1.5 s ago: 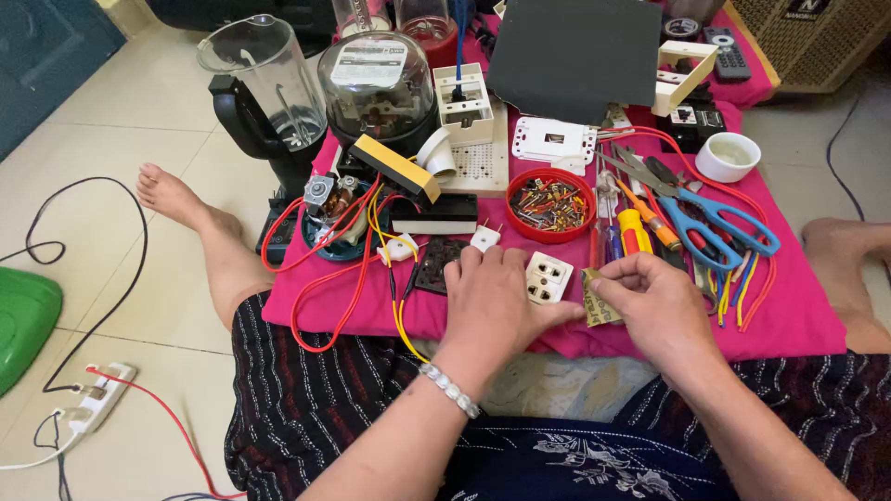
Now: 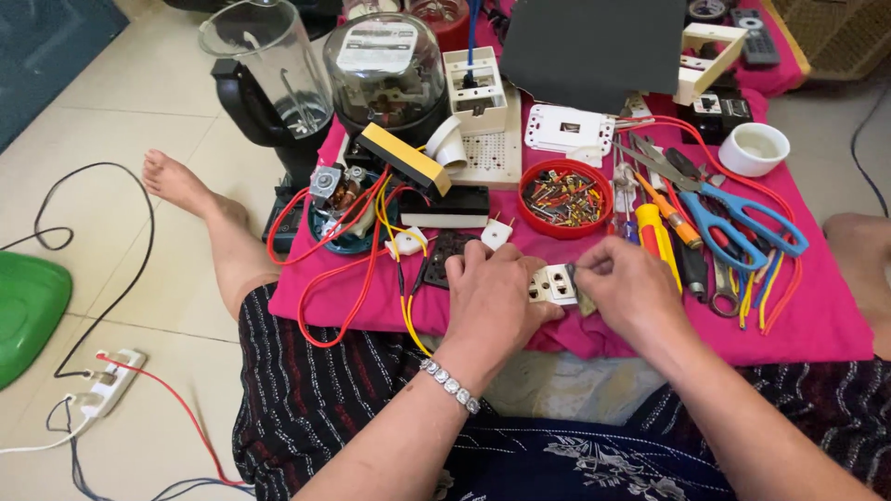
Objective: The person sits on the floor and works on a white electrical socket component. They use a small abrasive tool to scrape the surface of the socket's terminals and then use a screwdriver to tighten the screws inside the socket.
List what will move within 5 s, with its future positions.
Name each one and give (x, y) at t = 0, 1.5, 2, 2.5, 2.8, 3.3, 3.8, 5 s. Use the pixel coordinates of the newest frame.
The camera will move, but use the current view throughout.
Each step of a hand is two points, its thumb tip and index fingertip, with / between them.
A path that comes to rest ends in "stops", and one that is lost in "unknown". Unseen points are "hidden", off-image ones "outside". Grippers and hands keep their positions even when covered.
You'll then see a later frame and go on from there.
white double electrical socket: (553, 285) (552, 283) (552, 283) (556, 299) stops
small folded piece of sandpaper: (582, 291) (581, 286) (582, 285) (593, 295) (583, 300) (584, 308) (584, 288) (581, 311)
left hand: (559, 313)/(542, 272) (559, 312)/(541, 271) (559, 309)/(541, 273) (581, 341)/(552, 264) (566, 347)/(544, 262) stops
right hand: (577, 281)/(579, 272) (579, 275)/(581, 267) (580, 278)/(582, 270) (589, 287)/(598, 279) (573, 293)/(581, 283) (581, 303)/(586, 291) (581, 280)/(585, 271) (580, 305)/(580, 292)

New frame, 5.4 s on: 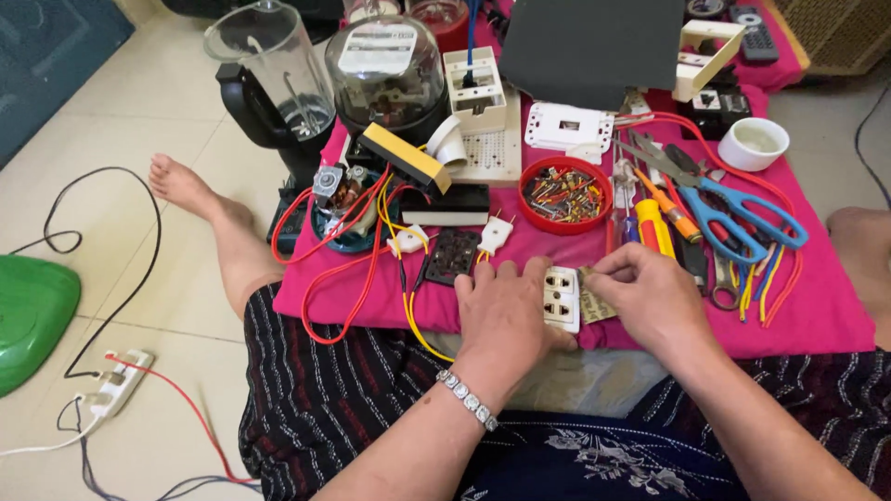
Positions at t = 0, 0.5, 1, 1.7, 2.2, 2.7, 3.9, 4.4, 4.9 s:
small folded piece of sandpaper: (593, 298) (583, 292) (584, 295) (582, 291) (584, 296) (584, 291) (611, 272) (612, 275) (590, 285)
left hand: (570, 340)/(544, 266) (567, 342)/(543, 270) (567, 342)/(541, 269) (563, 337)/(538, 278) (563, 337)/(538, 271) (565, 340)/(540, 278) (581, 335)/(534, 237) (580, 312)/(516, 273) (580, 327)/(533, 282)
right hand: (590, 291)/(597, 279) (579, 281)/(583, 272) (578, 284)/(580, 276) (577, 280)/(578, 272) (578, 284)/(583, 274) (578, 280)/(584, 271) (612, 261)/(622, 245) (616, 266)/(625, 252) (594, 281)/(601, 263)

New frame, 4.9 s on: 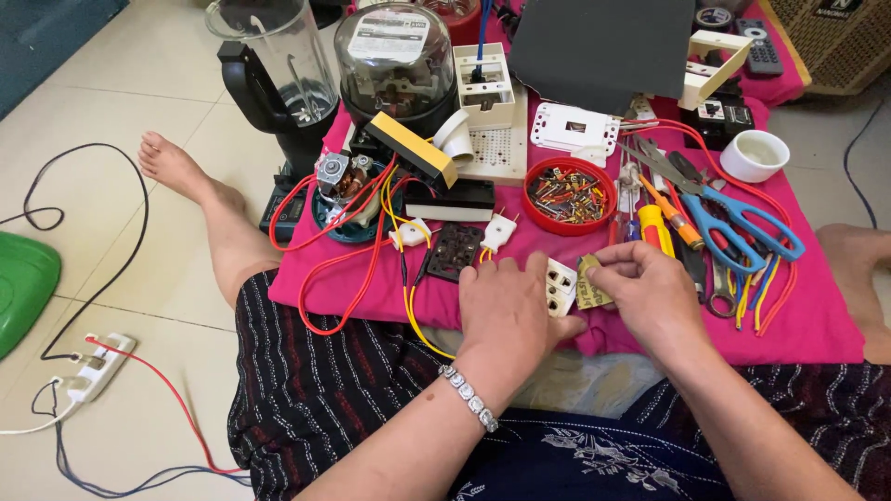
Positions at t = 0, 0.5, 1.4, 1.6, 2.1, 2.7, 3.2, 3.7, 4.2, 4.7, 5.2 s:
small folded piece of sandpaper: (590, 283) (582, 287) (582, 282) (581, 286) (576, 286) (594, 260) (607, 276) (580, 285) (581, 307) (558, 275) (562, 276)
left hand: (580, 323)/(534, 277) (574, 324)/(529, 261) (578, 326)/(529, 262) (576, 328)/(530, 263) (572, 324)/(526, 260) (571, 323)/(527, 261) (525, 296)/(539, 244) (559, 307)/(550, 267) (560, 305)/(548, 264) (547, 310)/(530, 266) (547, 312)/(530, 266)
right hand: (594, 279)/(602, 262) (578, 282)/(585, 269) (579, 276)/(584, 265) (583, 280)/(584, 269) (577, 282)/(582, 271) (599, 256)/(597, 244) (614, 270)/(616, 260) (579, 284)/(583, 273) (584, 306)/(586, 294) (549, 274)/(558, 260) (552, 270)/(563, 264)

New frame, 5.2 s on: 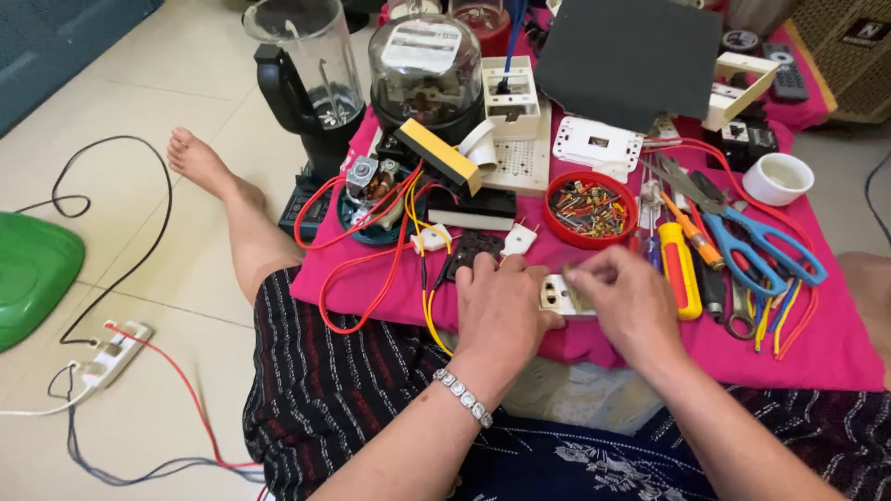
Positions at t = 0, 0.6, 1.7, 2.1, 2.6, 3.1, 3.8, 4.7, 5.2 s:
small folded piece of sandpaper: (576, 289) (575, 290) (584, 290) (592, 303) (593, 304) (591, 295) (599, 308) stops
right hand: (567, 283)/(577, 278) (567, 284)/(577, 279) (579, 283)/(588, 281) (586, 297)/(596, 300) (586, 295)/(596, 298) (586, 289)/(594, 289) stops

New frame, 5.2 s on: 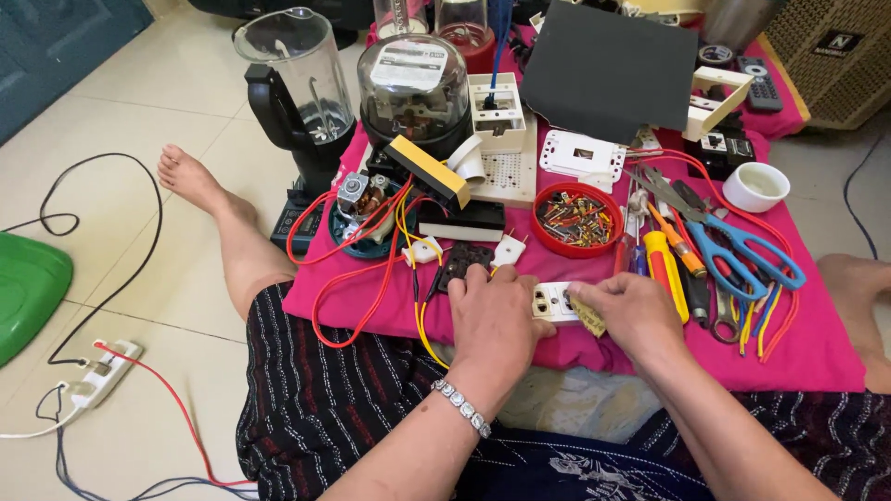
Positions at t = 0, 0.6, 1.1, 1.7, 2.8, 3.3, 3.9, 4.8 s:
small folded piece of sandpaper: (588, 315) (590, 309) (587, 313) (586, 314) (572, 316) (570, 307) (585, 310) (585, 306)
right hand: (574, 296)/(591, 304) (573, 292)/(590, 300) (572, 296)/(591, 304) (571, 297)/(588, 306) (559, 299)/(577, 305) (555, 289)/(575, 297) (572, 292)/(589, 298) (574, 285)/(590, 293)

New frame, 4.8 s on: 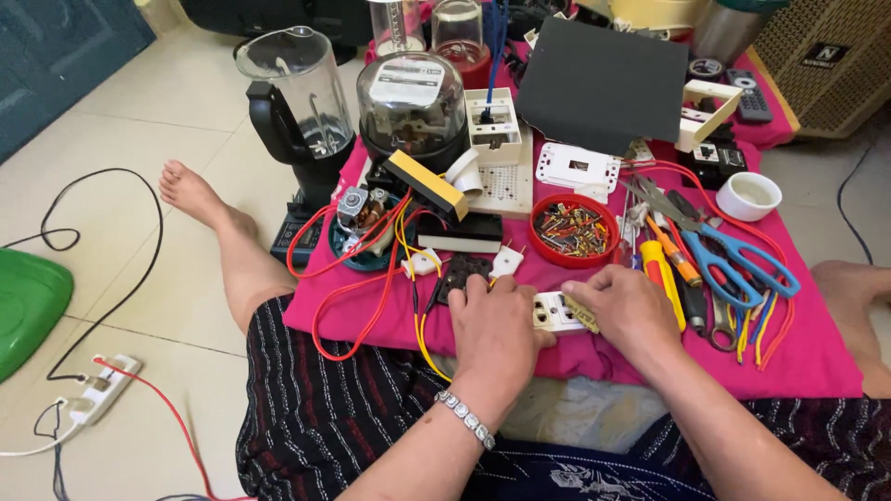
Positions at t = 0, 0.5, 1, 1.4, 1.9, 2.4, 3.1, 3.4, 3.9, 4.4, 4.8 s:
small folded piece of sandpaper: (582, 313) (585, 317) (572, 331) (568, 316) (572, 327) (571, 315) (573, 309) (610, 307) (580, 311) (573, 303) (574, 306)
right hand: (570, 293)/(586, 301) (571, 297)/(588, 308) (557, 311)/(577, 318) (557, 299)/(572, 305) (559, 310)/(577, 316) (558, 298)/(577, 308) (559, 294)/(577, 298) (593, 288)/(612, 294) (579, 310)/(592, 310) (573, 297)/(585, 302) (577, 305)/(584, 307)

